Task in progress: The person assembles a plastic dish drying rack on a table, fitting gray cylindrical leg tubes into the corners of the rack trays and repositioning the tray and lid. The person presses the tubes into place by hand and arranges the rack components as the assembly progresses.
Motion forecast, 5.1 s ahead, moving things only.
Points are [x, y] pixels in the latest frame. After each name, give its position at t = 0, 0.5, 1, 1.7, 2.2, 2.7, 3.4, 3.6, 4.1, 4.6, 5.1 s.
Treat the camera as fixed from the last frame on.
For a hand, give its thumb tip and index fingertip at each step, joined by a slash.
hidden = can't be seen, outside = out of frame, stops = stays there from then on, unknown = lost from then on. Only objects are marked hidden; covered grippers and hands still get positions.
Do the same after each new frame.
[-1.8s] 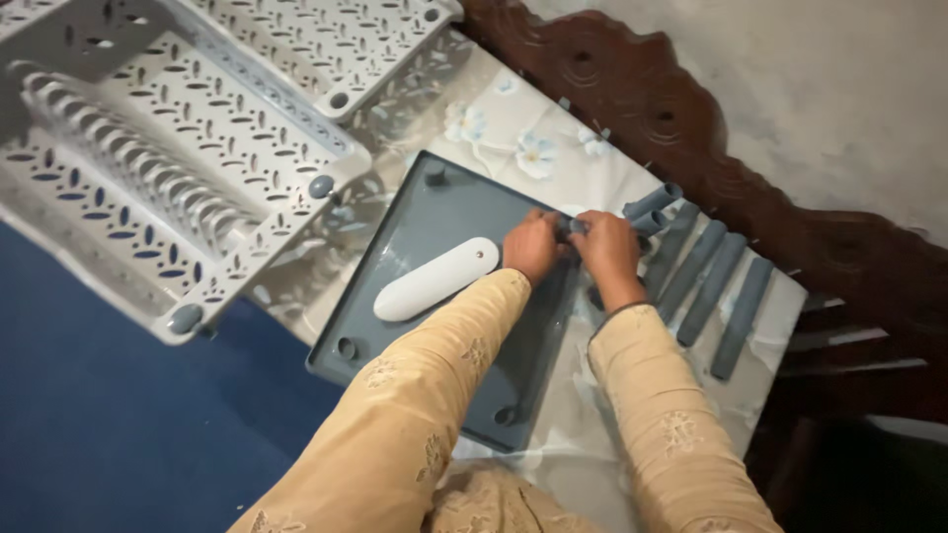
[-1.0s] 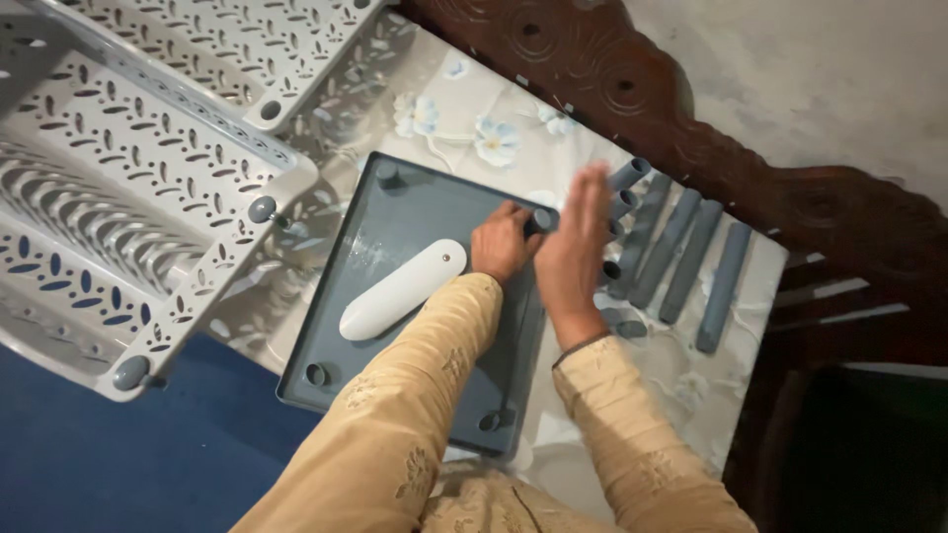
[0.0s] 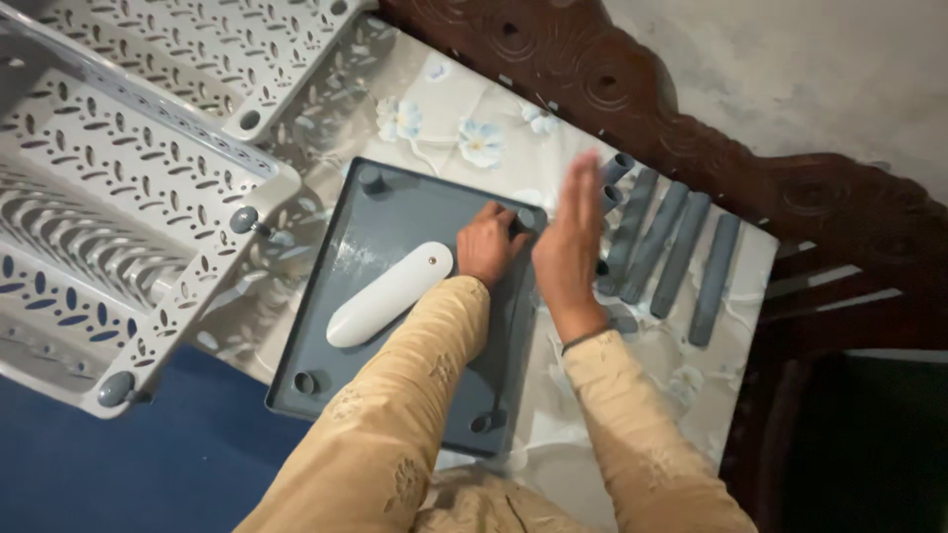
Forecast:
small gray foot cap: [624, 326] [624, 326] [624, 326] [567, 333] [376, 378] [288, 413] [285, 402] stops
left hand: [529, 236]/[518, 214] [528, 238]/[518, 213] [569, 310]/[560, 290] [586, 395]/[570, 350] [397, 407]/[359, 395] [298, 438]/[270, 412] [292, 433]/[269, 410] [285, 430]/[264, 404] [296, 426]/[268, 402] stops
right hand: [559, 224]/[573, 175] [558, 262]/[558, 210] [647, 347]/[654, 321] [592, 365]/[590, 347] [411, 408]/[417, 393] [313, 427]/[297, 424] [292, 439]/[239, 440] [305, 435]/[234, 427] [296, 442]/[247, 414] [300, 443]/[240, 422] [294, 441]/[251, 414]

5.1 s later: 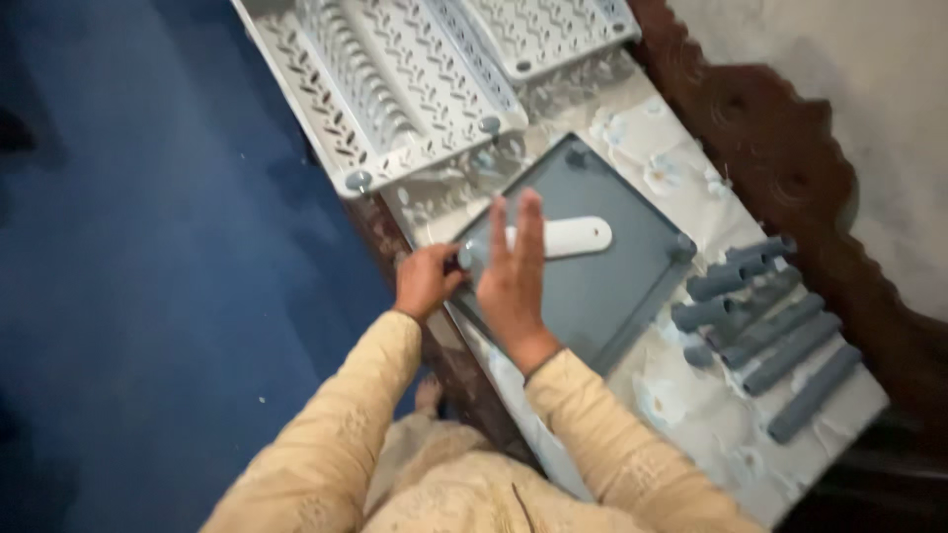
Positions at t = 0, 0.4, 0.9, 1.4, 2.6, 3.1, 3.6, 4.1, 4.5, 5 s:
small gray foot cap: [698, 355] [698, 355] [698, 355] [698, 355] [635, 344] [593, 368] stops
left hand: [464, 274]/[459, 247] [457, 274]/[457, 249] [455, 274]/[456, 250] [494, 265]/[474, 226] [585, 337]/[608, 316] [582, 395]/[589, 365] [586, 393]/[589, 370] [582, 388]/[590, 370] [585, 386]/[581, 371] [578, 390]/[584, 369]
right hand: [495, 263]/[499, 218] [482, 262]/[480, 219] [444, 306]/[461, 248] [568, 298]/[574, 275] [645, 359]/[657, 337] [608, 387]/[607, 362] [634, 360]/[682, 328] [595, 363]/[651, 322] [594, 361]/[619, 319] [592, 367]/[602, 323]

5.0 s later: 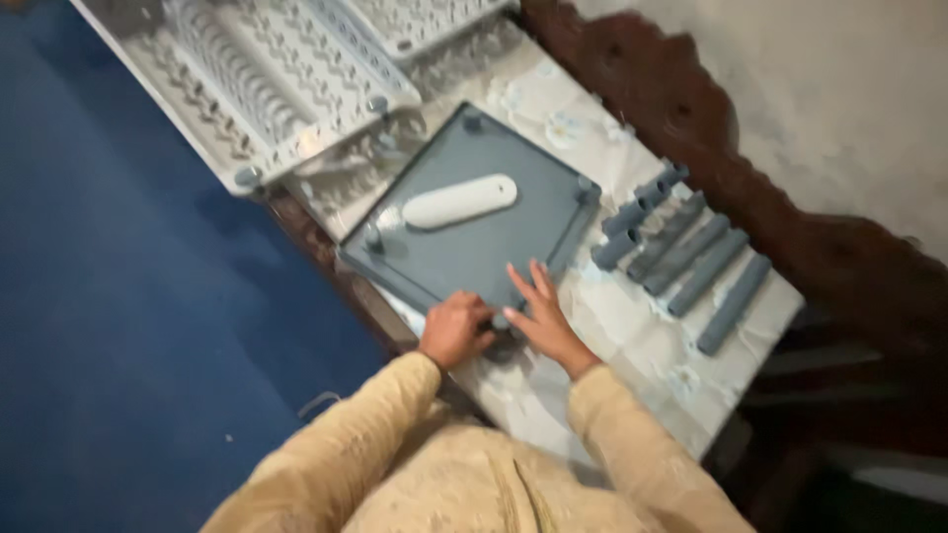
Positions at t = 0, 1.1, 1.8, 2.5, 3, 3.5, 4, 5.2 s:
gray plastic drip tray: [472, 225] [472, 225] [475, 228] [492, 204] [487, 86] [476, 173] [502, 187] [499, 182]
small gray foot cap: [584, 187] [584, 187] [584, 187] [597, 154] hidden hidden hidden hidden
small gray foot cap: [372, 237] [372, 237] [372, 237] [393, 191] hidden hidden hidden hidden
small gray foot cap: [501, 318] [500, 321] [503, 325] [574, 268] hidden hidden hidden hidden
left hand: [491, 337]/[493, 315] [497, 335]/[499, 313] [450, 351]/[466, 335] [525, 302]/[516, 284] [380, 75]/[392, 88] [371, 172]/[389, 168] [396, 206]/[411, 210] [448, 228]/[391, 194]
right hand: [502, 313]/[504, 269] [497, 319]/[520, 318] [557, 306]/[554, 308] [636, 295]/[624, 291] [636, 287]/[629, 276] [555, 251]/[558, 227] [551, 238]/[567, 204] [650, 237]/[673, 221]

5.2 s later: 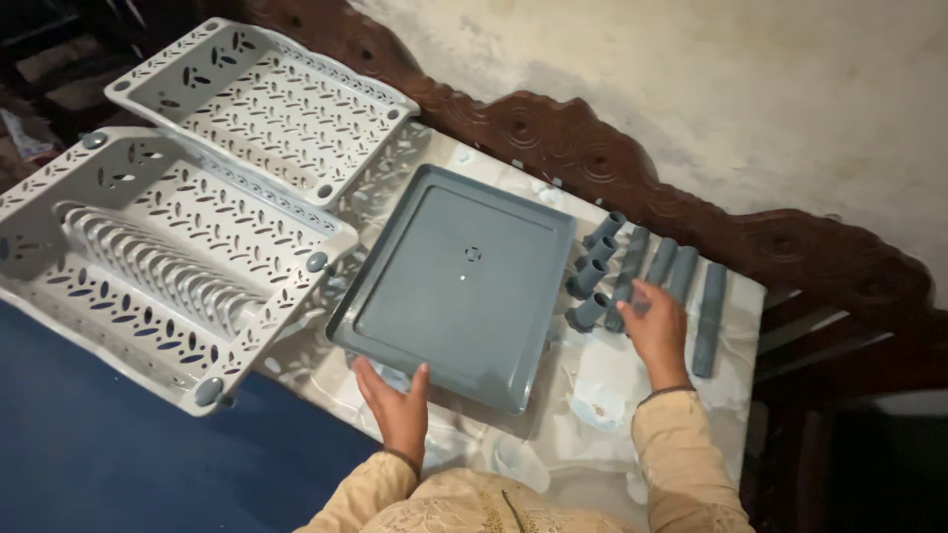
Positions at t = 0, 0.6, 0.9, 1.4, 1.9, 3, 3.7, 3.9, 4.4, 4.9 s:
gray plastic drip tray: [456, 284] [458, 276] [468, 263] [479, 258] [488, 252] [488, 246] [503, 241] [499, 234] stops
short gray leg tube: [604, 230] [604, 230] [606, 229] [615, 221] [647, 224] [624, 300] [645, 406] [643, 413] stops
short gray leg tube: [595, 255] [595, 255] [595, 255] [595, 255] [595, 255] [610, 273] [656, 364] [659, 372] stops
short gray leg tube: [585, 278] [585, 278] [585, 278] [585, 278] [585, 278] hidden [629, 373] stops
short gray leg tube: [588, 311] [588, 311] [588, 311] [588, 311] [588, 311] [588, 311] [588, 311] [588, 311] [588, 311] [597, 336]
left hand: [426, 366]/[359, 354] [427, 367]/[382, 337] [425, 339]/[392, 312] [430, 330]/[390, 306] [435, 315]/[402, 288] [418, 295]/[395, 264] [408, 211]/[403, 207] [409, 176]/[412, 175] [457, 202]/[463, 177] [603, 360]/[613, 321]
right hand: [617, 304]/[631, 282] [613, 259]/[609, 231] [617, 228]/[622, 199] [621, 212]/[621, 182] [661, 202]/[666, 187] [626, 269]/[628, 260] [657, 380]/[659, 372] [654, 386]/[656, 381] [651, 386]/[654, 380] [656, 402]/[664, 365]

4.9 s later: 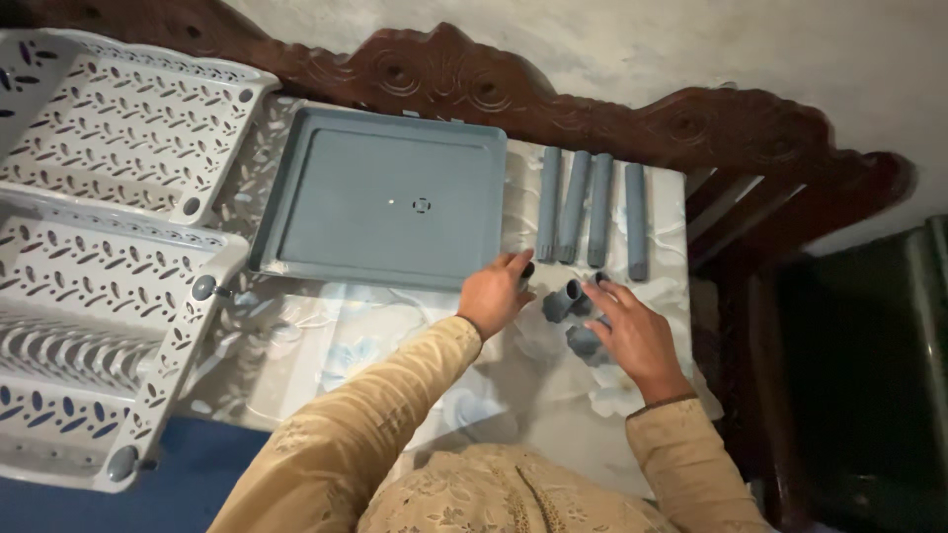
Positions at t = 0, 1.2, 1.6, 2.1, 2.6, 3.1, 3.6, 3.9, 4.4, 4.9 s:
short gray leg tube: [585, 341] hidden hidden hidden [636, 330] stops
short gray leg tube: [521, 274] [530, 330] stops
left hand: [531, 297]/[530, 256] [447, 258]/[411, 193] [442, 258]/[408, 195] [444, 258]/[408, 196] [341, 250]/[304, 249] [313, 266]/[302, 269] [411, 279]/[383, 251] [396, 302]/[373, 270] [312, 319]/[333, 301] [173, 206]/[132, 190]
right hand: [588, 324]/[586, 286] [497, 123]/[479, 104] [472, 122]/[476, 120] [491, 135]/[501, 135] [462, 284]/[464, 254] [466, 293]/[473, 277] [441, 279]/[457, 268] [383, 329]/[370, 305] [359, 374]/[334, 303] [318, 342]/[308, 311]

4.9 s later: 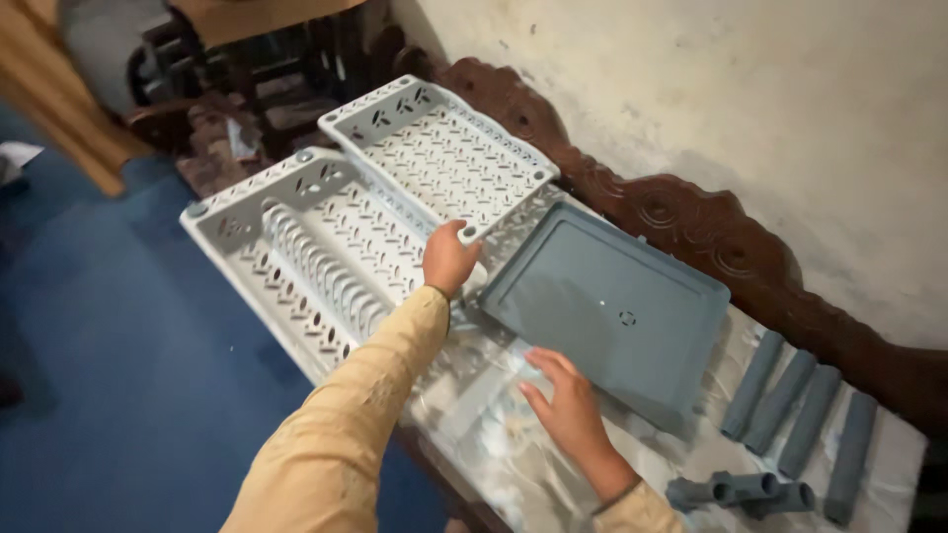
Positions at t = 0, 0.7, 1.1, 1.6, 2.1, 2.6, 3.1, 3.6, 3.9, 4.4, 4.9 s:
white perforated basket without plate slots: [440, 158] [433, 150] [425, 133] [406, 21] [464, 98] [497, 233] [478, 382] [466, 460] [478, 450] [483, 405] [504, 386]
left hand: [487, 234]/[467, 212] [485, 202]/[487, 190] [465, 136]/[470, 110] [354, 25]/outside [295, 116]/[301, 81] [281, 242]/[313, 228] [292, 391]/[316, 381] [289, 471]/[312, 458] [308, 455]/[327, 446] [326, 347]/[339, 338] [335, 328]/[340, 325]
right hand: [524, 385]/[528, 357] [570, 389]/[575, 359] [574, 402]/[586, 364] [573, 407]/[589, 368] [643, 364]/[699, 330] [702, 427]/[723, 394] [635, 522]/[623, 504] outside outside [608, 486]/[609, 513] [610, 477]/[604, 504]

